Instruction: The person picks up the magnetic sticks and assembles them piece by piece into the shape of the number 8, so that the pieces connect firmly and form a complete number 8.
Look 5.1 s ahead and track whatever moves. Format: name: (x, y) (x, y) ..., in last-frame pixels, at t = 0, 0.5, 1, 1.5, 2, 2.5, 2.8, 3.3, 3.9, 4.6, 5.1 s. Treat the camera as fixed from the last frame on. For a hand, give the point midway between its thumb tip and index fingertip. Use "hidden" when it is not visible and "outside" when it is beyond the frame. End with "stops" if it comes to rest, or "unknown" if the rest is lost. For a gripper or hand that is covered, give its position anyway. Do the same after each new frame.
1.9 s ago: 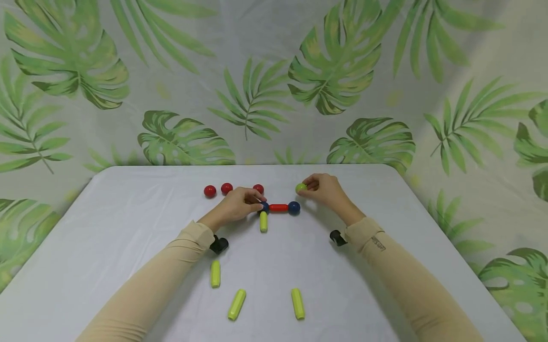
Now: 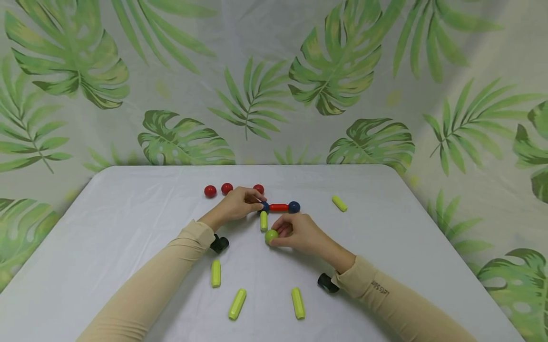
left hand: (268, 203) (268, 204) (268, 204) (268, 204) (268, 204) (268, 204) (268, 204) (268, 207) (270, 214) (273, 225) (271, 231)
right hand: (275, 237) (272, 239) (270, 236) (271, 235) (270, 236) (271, 237) (272, 239) (265, 257) (257, 280) (251, 295) (247, 297)

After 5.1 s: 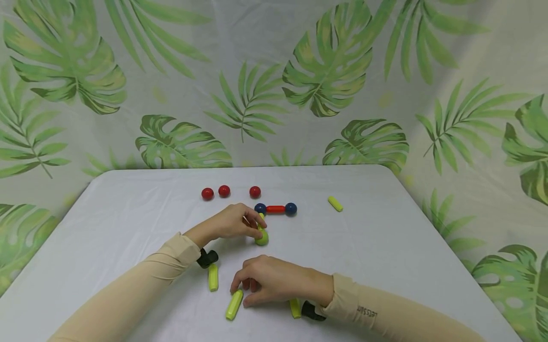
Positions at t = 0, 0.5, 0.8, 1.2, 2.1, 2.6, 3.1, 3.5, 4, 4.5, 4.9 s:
yellow-green magnetic stick: (235, 305) (234, 304) (238, 301) (244, 295) (281, 252) (284, 240) (280, 236) stops
right hand: (243, 297) (246, 298) (250, 297) (257, 292) (291, 254) (295, 241) (290, 237) stops

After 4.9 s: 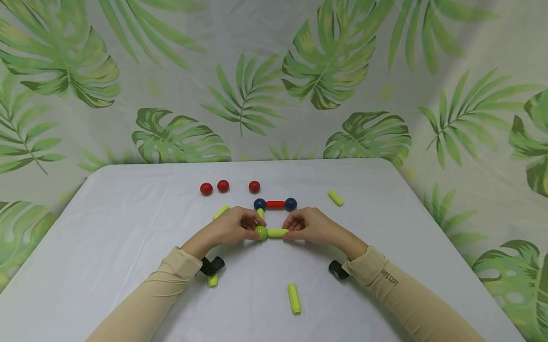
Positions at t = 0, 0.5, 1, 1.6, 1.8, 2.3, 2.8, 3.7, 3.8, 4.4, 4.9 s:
red magnetic ball: (254, 187) (254, 187) (254, 187) (254, 187) (254, 187) (254, 187) (255, 188) (270, 186) (272, 185) (282, 198) (283, 211)
right hand: (288, 234) (290, 222) (280, 198) (264, 183) (259, 183) (255, 185) (257, 189) (271, 187) (274, 188) (283, 199) (286, 213)

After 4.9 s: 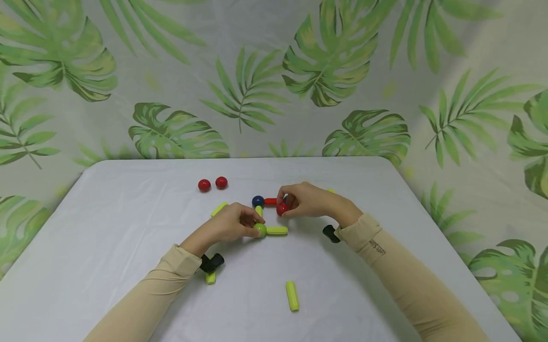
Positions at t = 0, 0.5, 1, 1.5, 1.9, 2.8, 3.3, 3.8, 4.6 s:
red magnetic ball: (283, 209) (290, 221) (295, 227) stops
left hand: (265, 229) (266, 229) (266, 229) (266, 229) (267, 229) (265, 204) stops
right hand: (285, 211) (293, 222) (298, 228) (297, 229) (297, 229) (296, 229) (297, 228) (312, 209) (333, 190)

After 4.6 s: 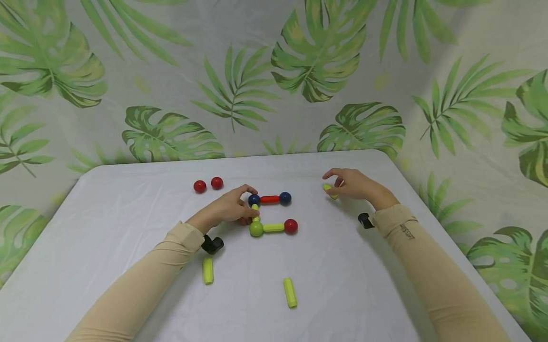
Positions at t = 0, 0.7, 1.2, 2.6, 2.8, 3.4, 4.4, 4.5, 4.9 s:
yellow-green magnetic stick: (330, 191) (330, 191) (330, 193) (295, 202) (292, 203) (290, 209) stops
right hand: (328, 185) (328, 189) (328, 190) (297, 199) (294, 201) (292, 206) stops

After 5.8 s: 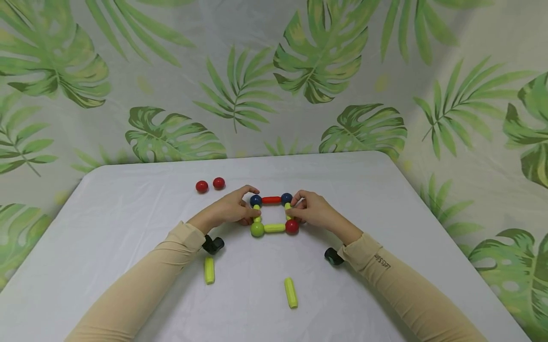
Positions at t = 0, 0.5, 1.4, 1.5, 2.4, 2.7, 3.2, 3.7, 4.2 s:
green magnetic ball: (258, 230) (258, 230) (258, 230) (258, 230) (257, 229) (256, 229) (255, 226) (254, 220) (254, 220)
yellow-green magnetic stick: (275, 228) (275, 228) (275, 228) (275, 228) (271, 227) (271, 225) (268, 223) (266, 218) (266, 216)
yellow-green magnetic stick: hidden (216, 212) (216, 212) (216, 212) (217, 211) (218, 211) (222, 224) (235, 234) (246, 235)
yellow-green magnetic stick: (257, 214) (257, 214) (257, 214) (257, 214) (257, 214) (256, 211) (255, 209) (253, 204) (253, 203)
left hand: (264, 202) (255, 197) (235, 188) (234, 189) (226, 206) (225, 209) (228, 220) (239, 230) (249, 232)
right hand: (293, 209) (290, 207) (271, 219) (269, 220) (261, 228) (260, 228) (258, 224) (258, 219) (258, 218)

